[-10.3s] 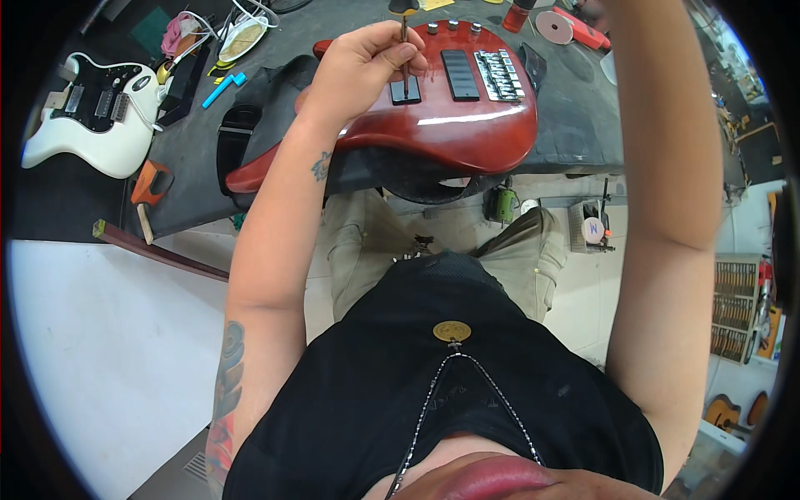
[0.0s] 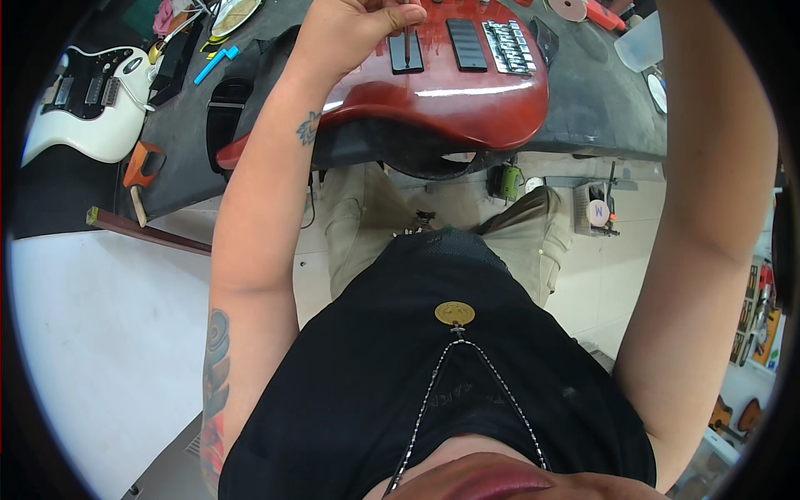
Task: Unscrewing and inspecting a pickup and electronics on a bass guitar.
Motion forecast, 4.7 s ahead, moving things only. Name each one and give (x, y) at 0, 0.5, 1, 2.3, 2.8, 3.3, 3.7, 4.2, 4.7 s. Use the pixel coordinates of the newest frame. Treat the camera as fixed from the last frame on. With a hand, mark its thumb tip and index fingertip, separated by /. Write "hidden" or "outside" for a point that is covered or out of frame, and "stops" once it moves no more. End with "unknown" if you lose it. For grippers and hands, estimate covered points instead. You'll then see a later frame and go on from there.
yellow and black screwdriver: (406, 35) (398, 18) (405, 5) outside (216, 16) (200, 95) (201, 95) (201, 103) (209, 97)
left hand: (420, 14)/(415, 16) (417, 16)/(409, 18) (424, 14)/(417, 16) (420, 0)/outside (203, 113)/(193, 100) (184, 163)/(178, 161) (191, 157)/(188, 155) (191, 162)/(188, 162) (186, 154)/(183, 151)

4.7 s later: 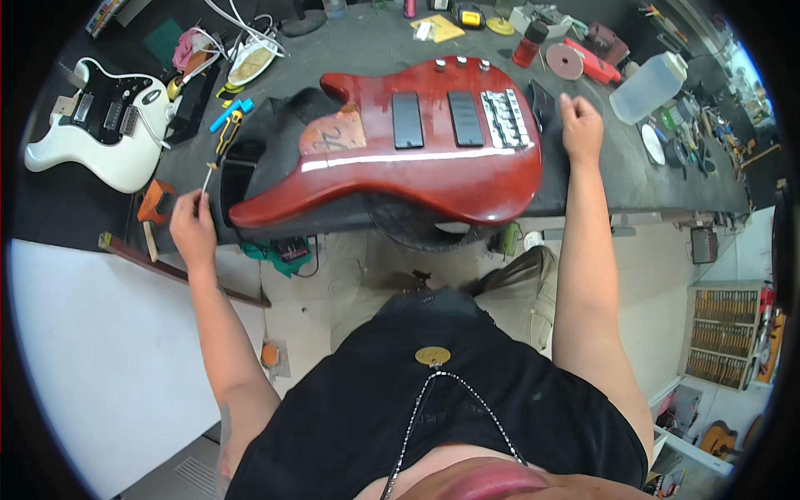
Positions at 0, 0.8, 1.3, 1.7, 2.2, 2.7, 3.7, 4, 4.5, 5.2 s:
yellow and black screwdriver: (225, 140) (198, 200) stops
red bass guitar body: (412, 156) (412, 156) (412, 156) (412, 156) (401, 142) (417, 135) (416, 139) (413, 140) (517, 110) (496, 104)
black pickup with wire: (406, 120) (406, 120) (410, 120) (415, 120) (415, 120) (437, 103) (451, 80) (439, 88) (527, 27) (648, 26)
left hand: (200, 194)/(197, 191) (401, 153)/(418, 91) (396, 135)/(418, 102) (350, 185)/(364, 108) (284, 218)/(297, 151) (287, 218)/(302, 139) (285, 218)/(303, 147) (286, 216)/(304, 146) (370, 49)/(389, 16) (352, 89)/(332, 66)
right hand: (565, 97)/(570, 114) (579, 94)/(576, 111) (575, 92)/(572, 109) (578, 96)/(576, 111) (482, 220)/(478, 170) (459, 133)/(413, 77) (468, 83)/(434, 61) (461, 89)/(423, 70) (556, 5)/(496, 5) (684, 30)/outside

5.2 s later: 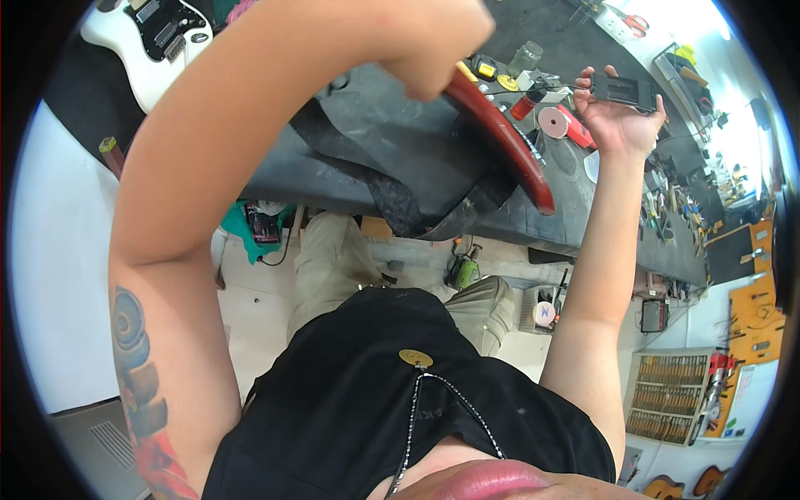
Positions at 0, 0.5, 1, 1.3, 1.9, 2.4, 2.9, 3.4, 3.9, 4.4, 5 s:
red bass guitar body: (494, 127) (432, 144) (413, 158) stops
black pickup with wire: (622, 92) (675, 129) (590, 174) (530, 190) (470, 162) (354, 175) (355, 267) (375, 296) (400, 271) stops
left hand: (420, 76)/(404, 60) (311, 143)/(337, 105) (383, 182)/(404, 149) (461, 236)/(467, 225) (417, 186)/(425, 167) (346, 155)/(339, 135) (332, 263)/(355, 233) (386, 288)/(392, 290) (389, 270)/(393, 263) stops
right hand: (654, 98)/(607, 71) (703, 144)/(662, 97) (645, 161)/(570, 140) (582, 172)/(507, 166) (488, 127)/(444, 161) (429, 214)/(417, 207) (432, 242)/(436, 229) (416, 277)/(415, 262) (418, 270)/(422, 256) (416, 268)/(419, 259) (409, 270)/(415, 253)

